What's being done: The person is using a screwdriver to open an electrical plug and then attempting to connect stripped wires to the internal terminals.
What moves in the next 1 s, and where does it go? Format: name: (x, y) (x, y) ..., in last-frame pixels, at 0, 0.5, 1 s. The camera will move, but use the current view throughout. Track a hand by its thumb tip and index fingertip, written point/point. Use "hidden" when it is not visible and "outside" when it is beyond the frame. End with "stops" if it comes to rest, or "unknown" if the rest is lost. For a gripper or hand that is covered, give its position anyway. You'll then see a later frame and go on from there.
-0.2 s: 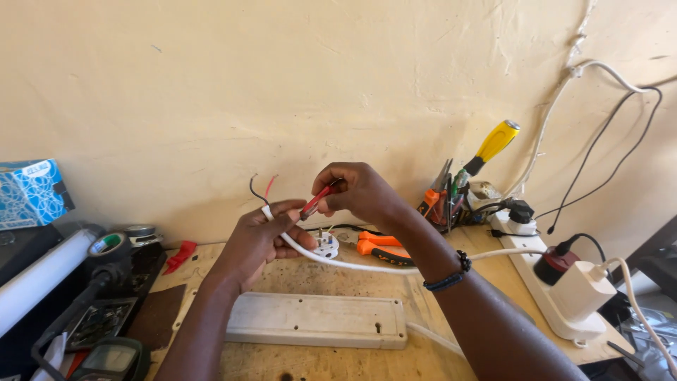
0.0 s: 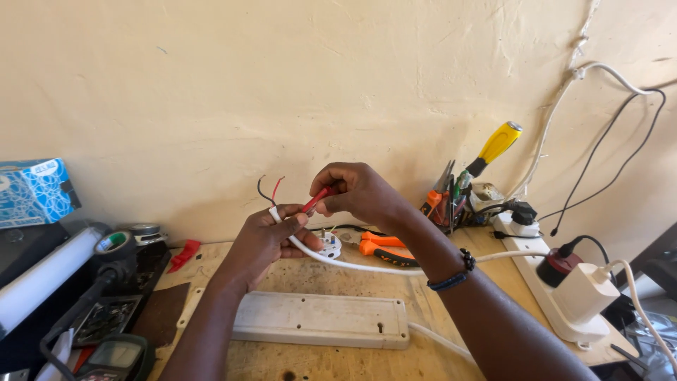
red-handled screwdriver: (314, 201) (275, 179) (258, 173)
white cable with stripped wires: (349, 266) (336, 259) (318, 256)
white electrical plug: (329, 246) (318, 242) (306, 250)
left hand: (306, 217)/(313, 210) (276, 193)/(284, 193) (254, 190)/(269, 189)
right hand: (314, 210)/(311, 194) (326, 253)/(317, 236) (316, 272)/(309, 270)

